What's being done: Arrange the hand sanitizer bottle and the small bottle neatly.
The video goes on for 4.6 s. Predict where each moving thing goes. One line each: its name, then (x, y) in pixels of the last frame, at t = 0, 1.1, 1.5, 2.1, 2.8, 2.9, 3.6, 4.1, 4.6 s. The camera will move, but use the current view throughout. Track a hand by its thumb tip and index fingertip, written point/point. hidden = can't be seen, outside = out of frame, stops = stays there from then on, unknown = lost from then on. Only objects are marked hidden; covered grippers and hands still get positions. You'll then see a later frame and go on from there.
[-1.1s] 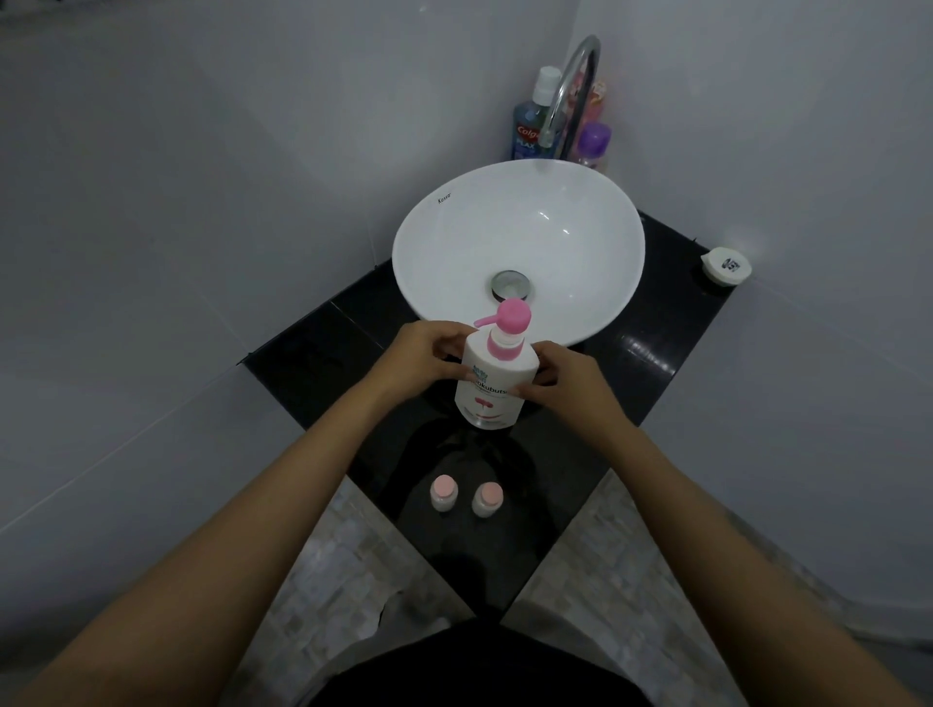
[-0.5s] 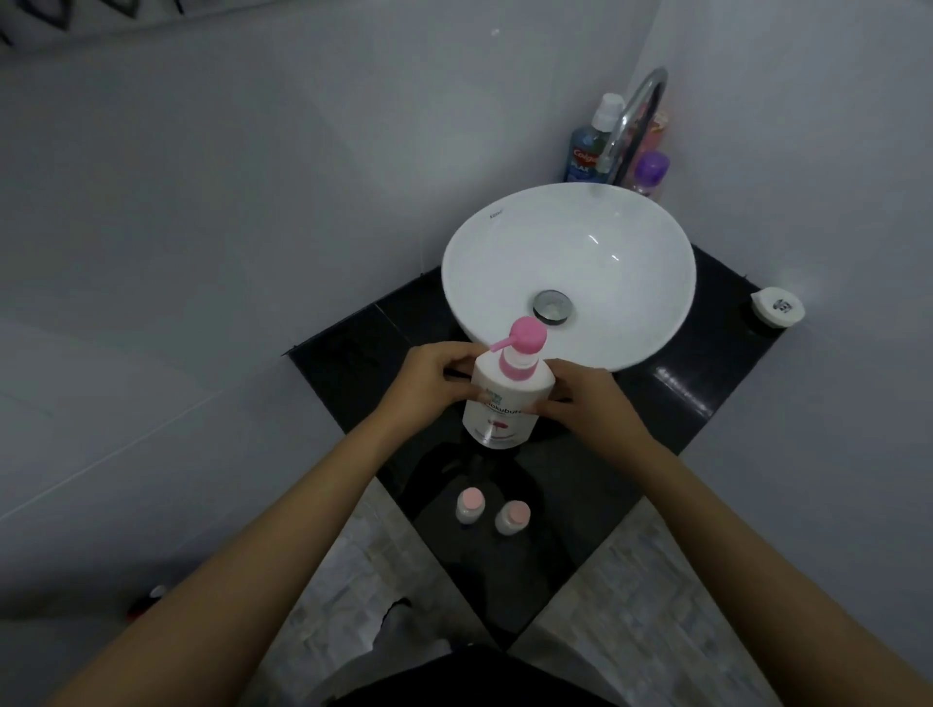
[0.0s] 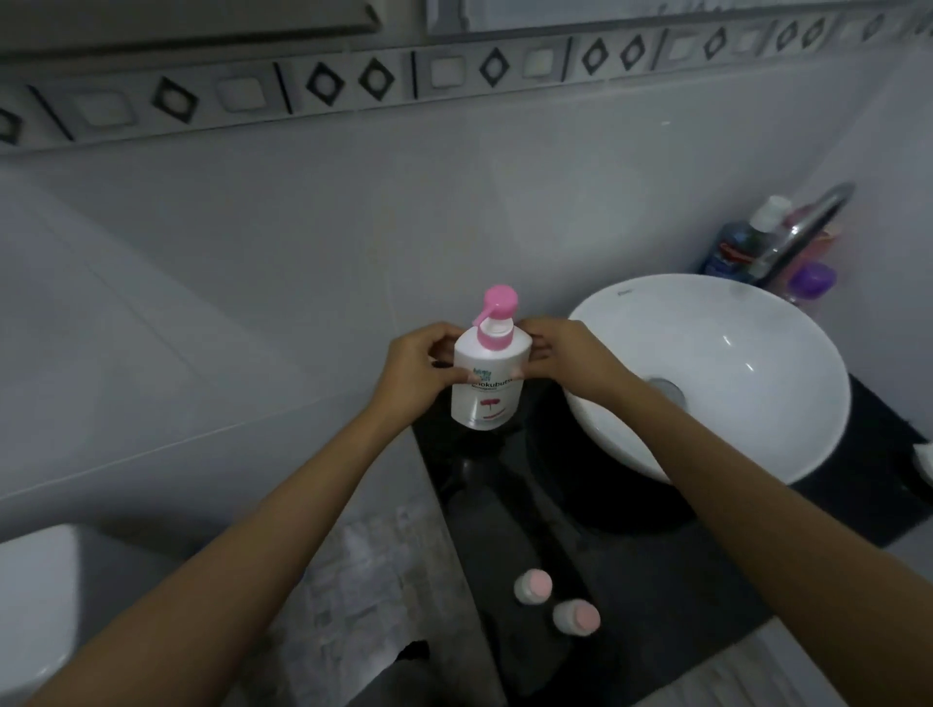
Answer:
white pump bottle with pink top: (490, 372) (443, 332) stops
small bottle with pink cap: (532, 587) (532, 587) (532, 587) (532, 587) (534, 588) (533, 585) (456, 429) (440, 388) (440, 382)
small bottle with pink cap: (576, 618) (576, 618) (576, 618) (576, 618) (573, 614) (574, 614) (508, 432) (469, 376) (464, 376)
left hand: (474, 381)/(471, 344) (436, 334)/(422, 306) (411, 359)/(394, 334) (531, 573)/(556, 531) (527, 611)/(550, 578) (528, 610)/(549, 576) (456, 443)/(454, 414) (448, 402)/(440, 385) (449, 390)/(440, 378)
right hand: (516, 379)/(507, 346) (464, 329)/(453, 305) (483, 351)/(491, 317) (620, 561)/(609, 522) (572, 645)/(578, 599) (573, 637)/(577, 598) (509, 444)/(508, 427) (470, 382)/(474, 375) (464, 381)/(466, 372)

